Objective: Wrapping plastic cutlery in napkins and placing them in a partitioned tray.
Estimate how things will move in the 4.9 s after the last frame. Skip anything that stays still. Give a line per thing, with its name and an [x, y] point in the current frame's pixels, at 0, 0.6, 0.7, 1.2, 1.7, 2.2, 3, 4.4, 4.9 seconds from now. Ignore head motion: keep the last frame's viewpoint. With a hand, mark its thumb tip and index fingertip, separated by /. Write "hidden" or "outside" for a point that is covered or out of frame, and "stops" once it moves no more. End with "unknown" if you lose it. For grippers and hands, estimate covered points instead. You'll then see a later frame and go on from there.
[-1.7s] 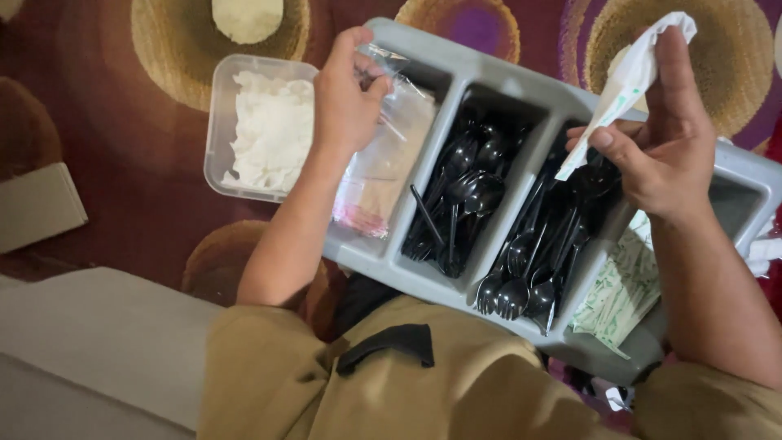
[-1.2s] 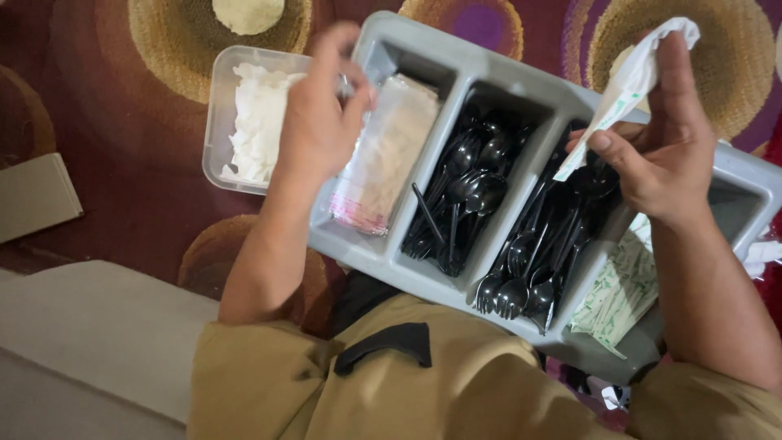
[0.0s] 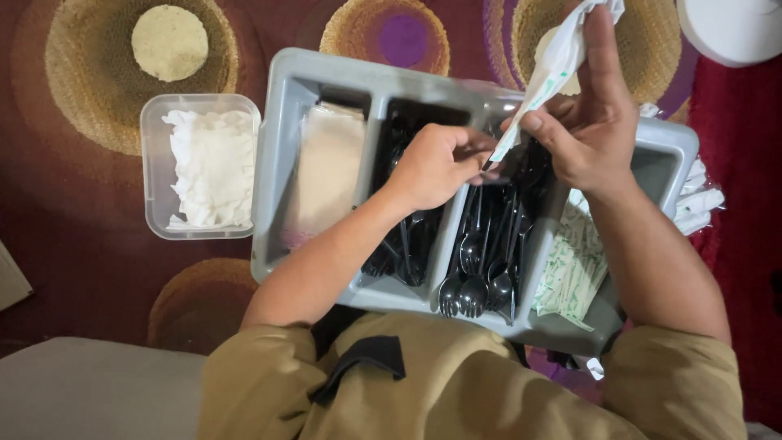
napkin-wrapped cutlery with green-printed toothpick packet: [552, 71] [472, 161] [467, 158] [469, 139] [472, 139] [469, 139] [463, 118] [428, 79] [422, 75]
clear plastic sleeve: [491, 128] [402, 48] [407, 45] [412, 69] [421, 62] [434, 57] [443, 76] [434, 77] [433, 85]
left hand: [492, 155]/[503, 154] [421, 73]/[425, 66] [426, 77]/[429, 67] [446, 95]/[453, 89] [449, 109]/[454, 93] [449, 130]/[463, 105] [472, 131]/[461, 117] [462, 96]/[447, 105] [463, 106]/[451, 101]
right hand: [525, 113]/[608, 15] [483, 196]/[459, 121] [477, 194]/[454, 122] [477, 175]/[473, 121] [484, 175]/[522, 62] [483, 173]/[515, 62] [480, 151]/[534, 46] [478, 144]/[483, 131] [481, 154]/[487, 85]

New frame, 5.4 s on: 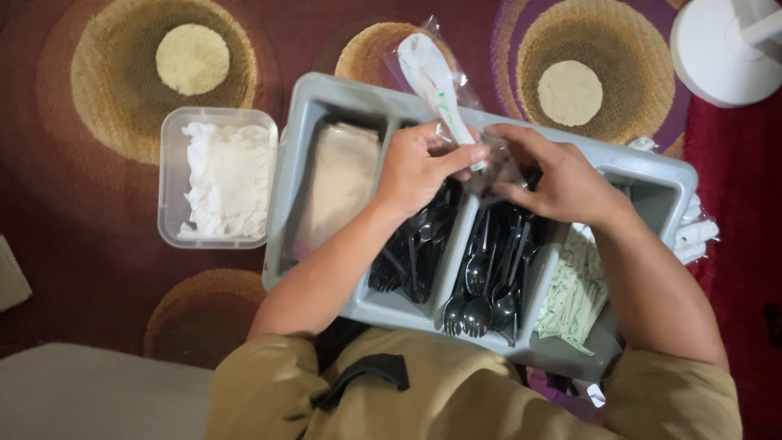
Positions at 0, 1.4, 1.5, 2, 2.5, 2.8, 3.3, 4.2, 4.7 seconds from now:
napkin-wrapped cutlery with green-printed toothpick packet: [441, 95] [702, 244] [699, 242] hidden hidden hidden hidden hidden hidden
clear plastic sleeve: [445, 100] [695, 254] [690, 253] hidden hidden hidden hidden hidden hidden
white paper napkin: hidden hidden hidden hidden hidden hidden [234, 175] [203, 134] [492, 124]
left hand: [486, 152]/[478, 140] [508, 180]/[513, 161] [510, 184]/[513, 164] [498, 177]/[503, 157] [339, 169]/[337, 157] [223, 166]/[220, 161] [262, 209]/[247, 197] [177, 107]/[175, 108] [505, 72]/[506, 76]
right hand: [496, 188]/[489, 126] [688, 239]/[717, 234] [686, 240]/[717, 236] [719, 166]/[724, 159] [514, 113]/[518, 101] [533, 107]/[524, 99] [549, 101]/[541, 88] [525, 114]/[524, 92] [504, 198]/[537, 75]

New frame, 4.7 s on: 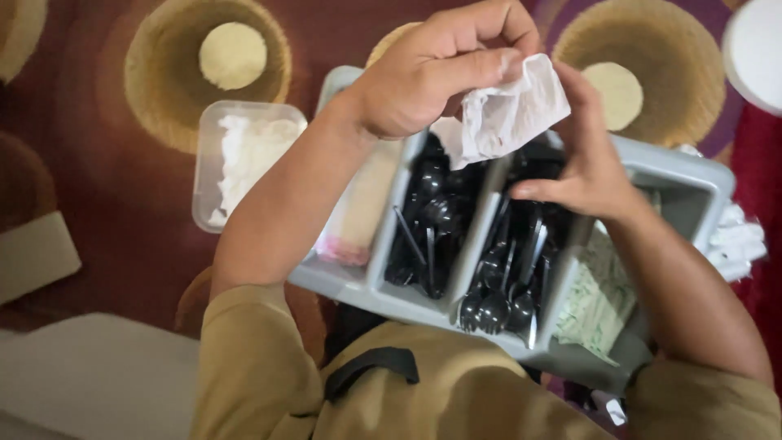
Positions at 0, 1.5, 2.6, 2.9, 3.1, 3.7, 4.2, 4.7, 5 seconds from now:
white paper napkin: [503, 112] [458, 120] [490, 174] [497, 152] [506, 145] [502, 145] [496, 136] [492, 126] [551, 132]
left hand: [518, 59]/[520, 64] [469, 172]/[470, 169] [515, 164]/[509, 148] [512, 148]/[495, 139] [518, 136]/[497, 127] [511, 118]/[511, 103] [508, 119]/[487, 91] [510, 104]/[482, 80] [498, 107]/[491, 98]
right hand: [520, 193]/[558, 68] [501, 163]/[497, 113] [556, 151]/[547, 83] [566, 120]/[593, 53] [538, 145]/[563, 69] [546, 123]/[560, 70] [527, 140]/[549, 74] [501, 154]/[523, 119] [581, 122]/[588, 101]

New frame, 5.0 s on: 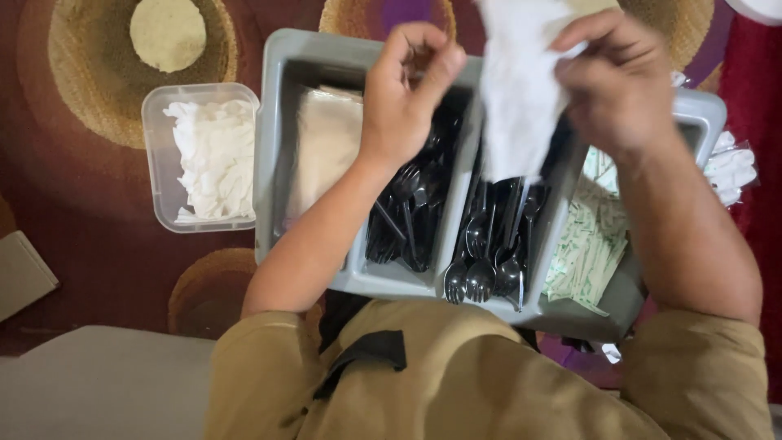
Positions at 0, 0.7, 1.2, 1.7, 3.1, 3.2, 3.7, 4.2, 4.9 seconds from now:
white paper napkin: [522, 86] [592, 39] [569, 35] [533, 23] [531, 62] [534, 59] [518, 70] [510, 48] [509, 38]
black plastic spork: hidden [481, 153] [472, 115] [515, 81] [516, 92] [516, 92] [495, 104] [490, 88] [486, 79]
left hand: [458, 65]/[450, 55] [491, 147]/[489, 110] [487, 93]/[467, 54] [539, 67]/[537, 69] [517, 118]/[463, 128] [516, 117]/[458, 124] [512, 104]/[497, 91] [502, 90]/[487, 75] [495, 83]/[479, 64]
right hand: [555, 70]/[560, 45] [602, 31]/outside [571, 49]/outside [541, 80]/outside [538, 56]/outside [540, 54]/outside [522, 90]/[523, 64] [518, 104]/[532, 28] [499, 129]/[491, 48]

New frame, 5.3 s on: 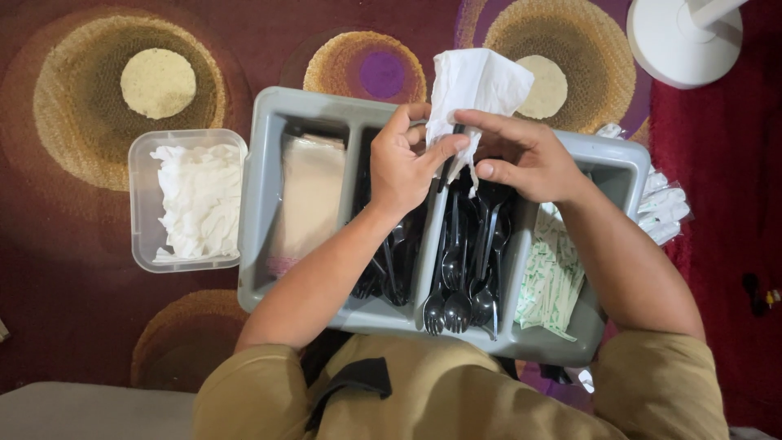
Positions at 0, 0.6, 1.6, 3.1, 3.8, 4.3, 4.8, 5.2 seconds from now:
white paper napkin: [474, 98] [465, 118] [454, 135] [449, 139] [454, 134] [476, 110] stops
black plastic spork: [457, 130] [462, 143] [460, 152] [454, 153] [459, 146] [475, 123] [476, 114] [477, 112]
left hand: [466, 139]/[440, 116] [435, 115]/[426, 109] [442, 129]/[435, 104] [424, 111]/[426, 109] [453, 126]/[440, 105] [461, 140]/[456, 126] [455, 143]/[459, 138] [460, 147]/[457, 143]
right hand: [475, 168]/[462, 113] [459, 158]/[452, 131] [460, 171]/[447, 152] [453, 159]/[474, 97] [457, 165]/[443, 117] [472, 139]/[475, 87] [467, 135]/[481, 80] [489, 136]/[482, 76]

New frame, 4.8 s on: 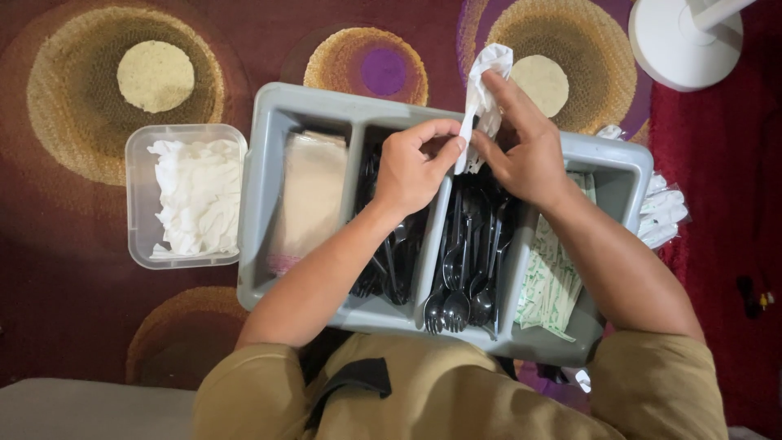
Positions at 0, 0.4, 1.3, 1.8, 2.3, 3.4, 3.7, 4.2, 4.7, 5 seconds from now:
white paper napkin: [484, 104] [485, 103] [499, 88] [492, 84] [512, 74] [514, 76] [517, 75] [519, 73] [515, 75] [516, 79]
black plastic spork: [481, 112] [482, 111] [497, 95] [490, 93] [507, 84] [510, 84] [512, 82] [514, 81] [510, 83] [511, 87]
left hand: [460, 141]/[464, 136] [464, 145]/[462, 141] [469, 145]/[470, 134] [472, 148]/[461, 147] [465, 137]/[468, 131] [468, 136]/[471, 138] [465, 132]/[465, 134] [466, 136]/[473, 135] [475, 144]/[476, 143] [472, 142]/[479, 143]
right hand: [472, 134]/[487, 78] [494, 135]/[489, 74] [482, 128]/[513, 61] [474, 129]/[508, 60] [488, 116]/[532, 49] [487, 120]/[537, 50] [489, 119]/[541, 50] [492, 121]/[546, 52] [486, 125]/[537, 56] [486, 123]/[540, 63]

